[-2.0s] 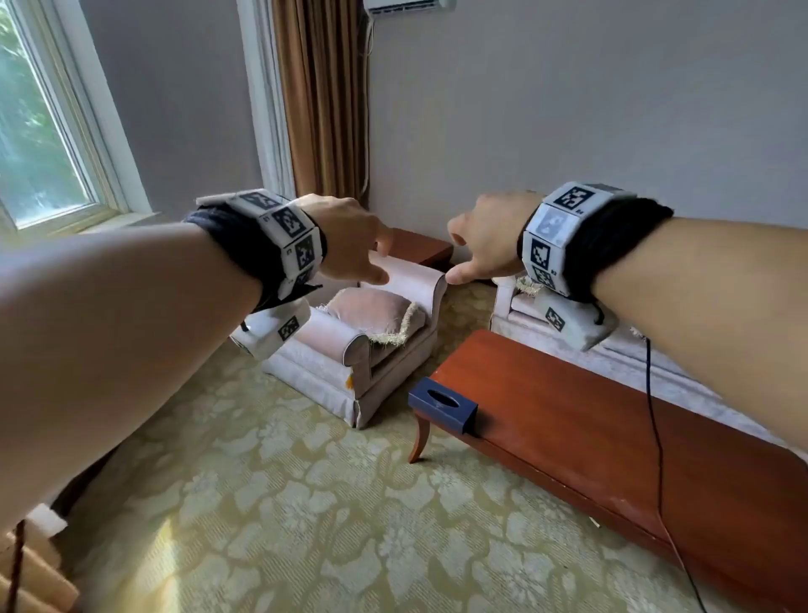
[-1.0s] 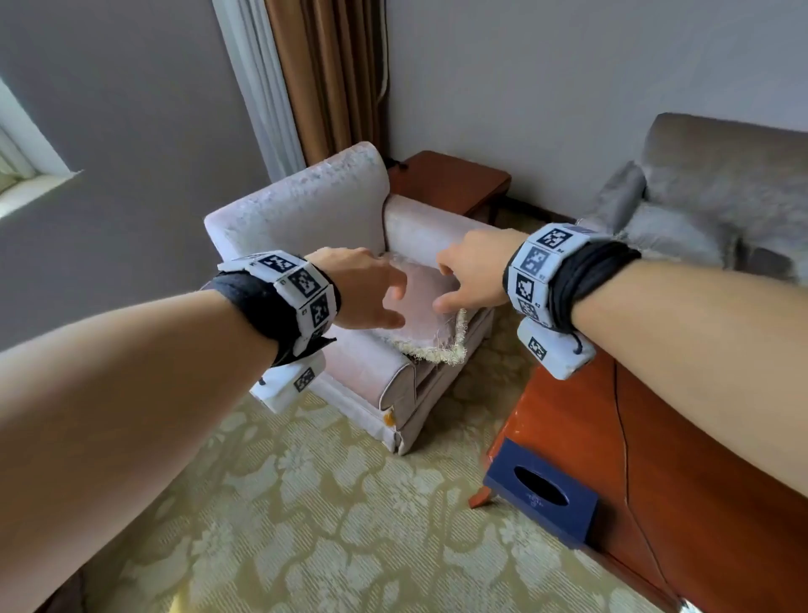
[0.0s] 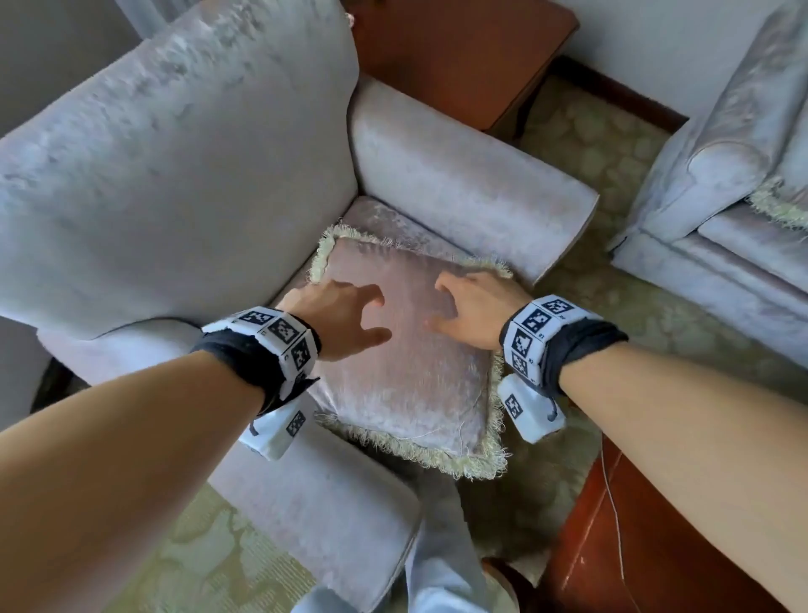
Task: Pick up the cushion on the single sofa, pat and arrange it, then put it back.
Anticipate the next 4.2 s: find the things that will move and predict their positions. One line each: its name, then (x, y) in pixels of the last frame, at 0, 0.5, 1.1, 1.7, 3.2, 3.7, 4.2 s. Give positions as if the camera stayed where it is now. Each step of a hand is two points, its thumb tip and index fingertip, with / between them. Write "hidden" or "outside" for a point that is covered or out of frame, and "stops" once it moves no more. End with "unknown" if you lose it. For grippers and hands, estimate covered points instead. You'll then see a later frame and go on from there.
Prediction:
pink velvet fringed cushion: (407, 348) (407, 348) (399, 334) (392, 323) (242, 163) (254, 168) (266, 173)
left hand: (397, 328)/(385, 299) (377, 286)/(365, 268) (365, 317)/(344, 275) (361, 303)/(337, 264) (270, 238)/(193, 240) unknown
right hand: (421, 315)/(443, 290) (443, 298)/(469, 282) (436, 317)/(472, 296) (430, 307)/(465, 276) (308, 134)/(309, 86) unknown

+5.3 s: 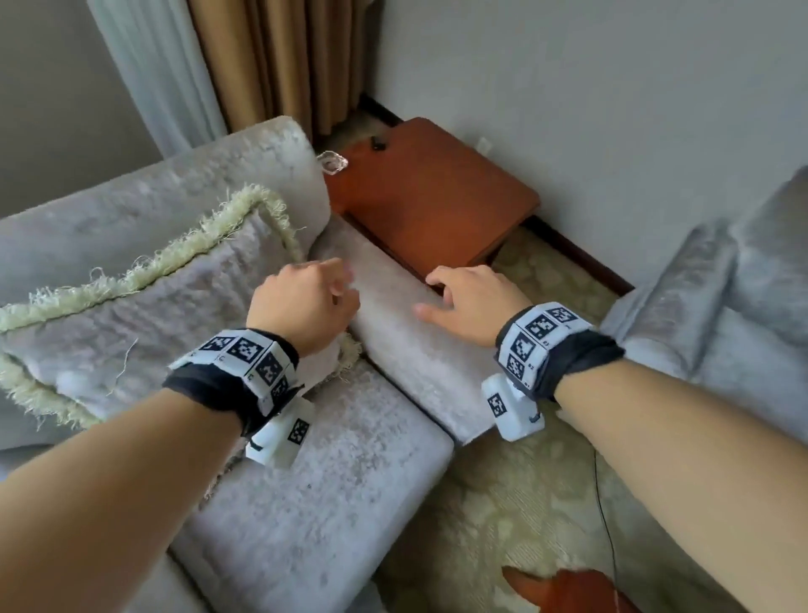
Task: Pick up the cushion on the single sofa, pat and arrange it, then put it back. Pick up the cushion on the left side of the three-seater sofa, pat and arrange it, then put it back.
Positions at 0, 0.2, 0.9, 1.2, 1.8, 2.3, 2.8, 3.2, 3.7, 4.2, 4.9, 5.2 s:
grey-pink velvet fringed cushion: hidden (757, 392) (757, 392) (757, 392) (757, 392) (757, 392) (753, 387) (750, 385) outside outside outside outside
left hand: (355, 290)/(353, 286) (499, 303)/(492, 294) outside outside outside (757, 340)/(738, 324) (763, 345)/(731, 318) (767, 339)/(739, 322) outside/(804, 294) outside outside outside
right hand: (411, 306)/(427, 283) (569, 327)/(577, 303) outside outside outside outside outside outside outside outside outside outside

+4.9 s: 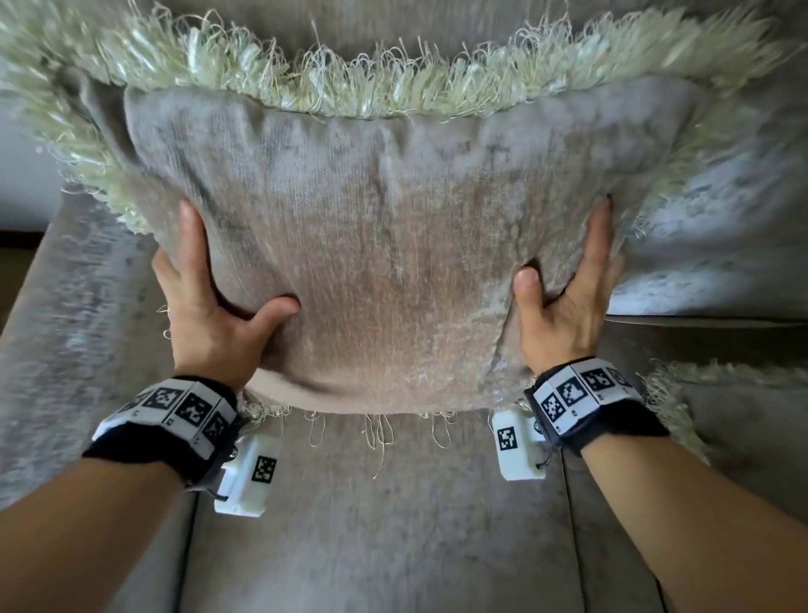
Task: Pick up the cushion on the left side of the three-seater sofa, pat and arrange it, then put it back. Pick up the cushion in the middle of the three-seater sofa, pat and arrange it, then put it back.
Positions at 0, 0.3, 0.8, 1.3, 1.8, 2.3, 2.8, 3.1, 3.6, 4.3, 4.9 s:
grey-pink velvet fringed cushion: (391, 240) (370, 248) stops
grey-pink velvet fringed cushion: (745, 423) (745, 423) (745, 423) (745, 423) (745, 423) (745, 423) (745, 423) outside outside outside outside
left hand: (300, 299)/(185, 211) (242, 260)/(190, 214) (769, 423)/(704, 317) unknown
right hand: (526, 264)/(610, 203) (567, 253)/(611, 207) outside unknown

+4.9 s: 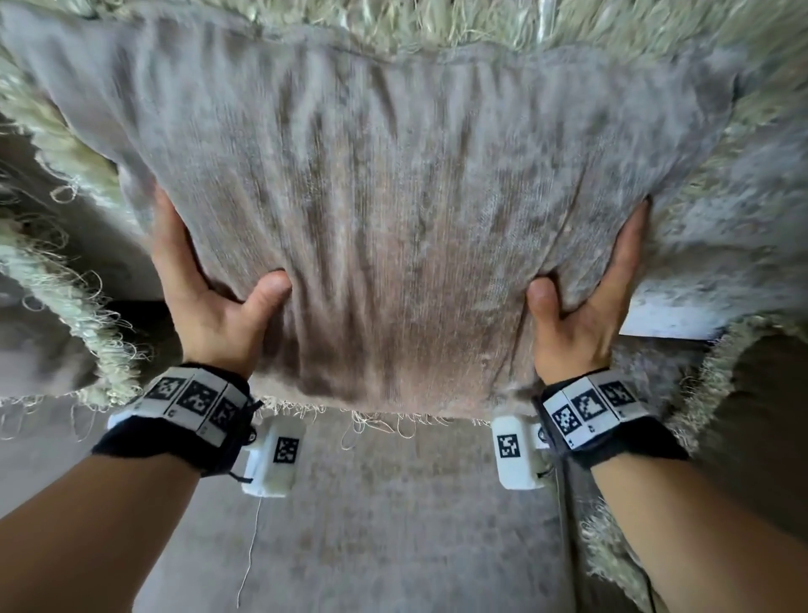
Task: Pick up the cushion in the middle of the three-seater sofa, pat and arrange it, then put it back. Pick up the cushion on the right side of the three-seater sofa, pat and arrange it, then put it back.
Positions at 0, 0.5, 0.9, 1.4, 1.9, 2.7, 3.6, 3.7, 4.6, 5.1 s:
grey-pink velvet fringed cushion: (398, 221) (385, 273) stops
mauve velvet fringed cushion: (745, 442) (745, 442) (745, 442) (745, 442) (745, 442) (788, 555) outside outside outside outside
left hand: (286, 267)/(187, 194) (263, 266)/(181, 194) outside unknown
right hand: (554, 274)/(635, 214) (624, 279)/(651, 237) outside unknown

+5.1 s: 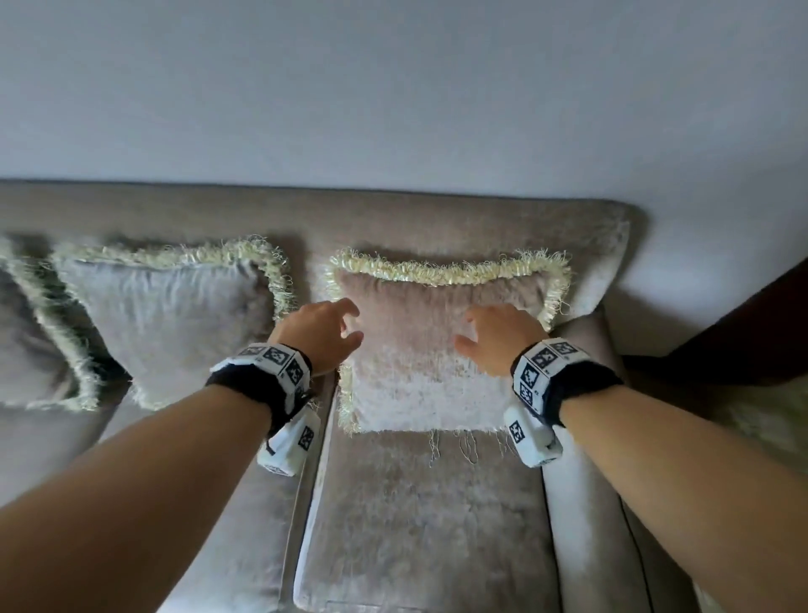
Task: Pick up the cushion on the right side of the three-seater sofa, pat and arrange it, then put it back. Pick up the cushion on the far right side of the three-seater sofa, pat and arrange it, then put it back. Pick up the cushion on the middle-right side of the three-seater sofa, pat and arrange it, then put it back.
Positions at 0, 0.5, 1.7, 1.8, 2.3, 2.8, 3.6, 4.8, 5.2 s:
mauve velvet fringed cushion: (439, 348) (439, 348) (439, 348) (439, 348) (439, 348) (438, 328) (420, 329) (442, 332) (442, 332)
left hand: (362, 331)/(359, 313) (419, 566)/(418, 481) (436, 487)/(438, 409) (413, 427)/(411, 358) (375, 343)/(352, 314) (392, 343)/(355, 316) (386, 373)/(352, 373) (235, 374)/(235, 359) (33, 437)/(47, 410)
right hand: (454, 333)/(470, 322) (538, 548)/(528, 442) (512, 472)/(499, 382) (487, 412)/(488, 346) (497, 350)/(527, 321) (491, 341)/(523, 319) (444, 304)/(451, 259) (294, 362)/(300, 336) (106, 422)/(129, 379)

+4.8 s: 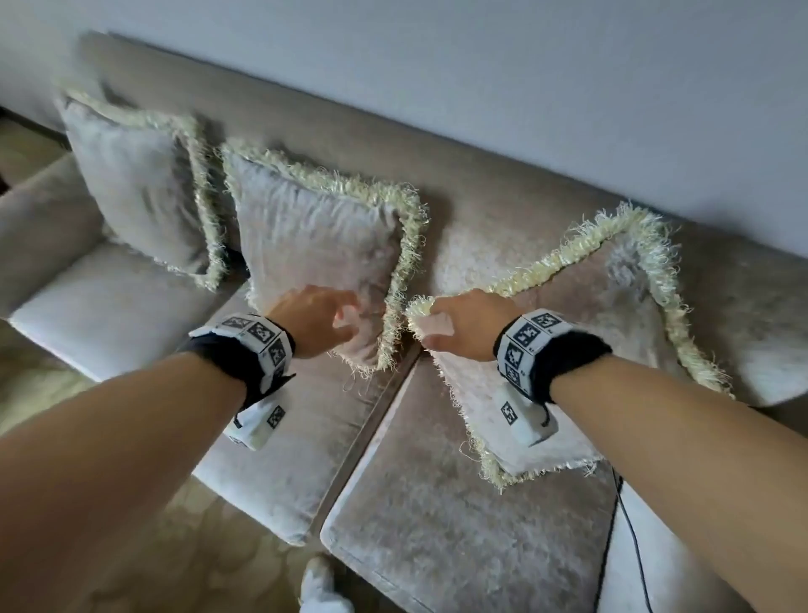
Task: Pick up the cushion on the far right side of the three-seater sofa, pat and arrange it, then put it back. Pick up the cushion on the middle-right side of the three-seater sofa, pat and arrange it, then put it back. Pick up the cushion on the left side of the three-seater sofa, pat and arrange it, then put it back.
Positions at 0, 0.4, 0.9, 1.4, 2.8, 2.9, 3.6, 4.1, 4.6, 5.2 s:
grey-pink velvet fringed cushion: (322, 253) (322, 253) (322, 253) (322, 253) (296, 213) (302, 212) (295, 215) (293, 223) stops
left hand: (360, 326)/(362, 309) (178, 316)/(194, 294) (160, 278)/(178, 263) (233, 256)/(248, 242) (250, 253)/(238, 237) (257, 254)/(245, 241) (247, 241)/(242, 241) (181, 210)/(188, 201) outside outside
right hand: (423, 339)/(432, 310) (237, 328)/(264, 292) (193, 285)/(227, 258) (269, 267)/(301, 242) (292, 204)/(323, 164) (295, 205)/(325, 167) (309, 214)/(337, 188) (183, 207)/(225, 204) outside/(39, 178) outside

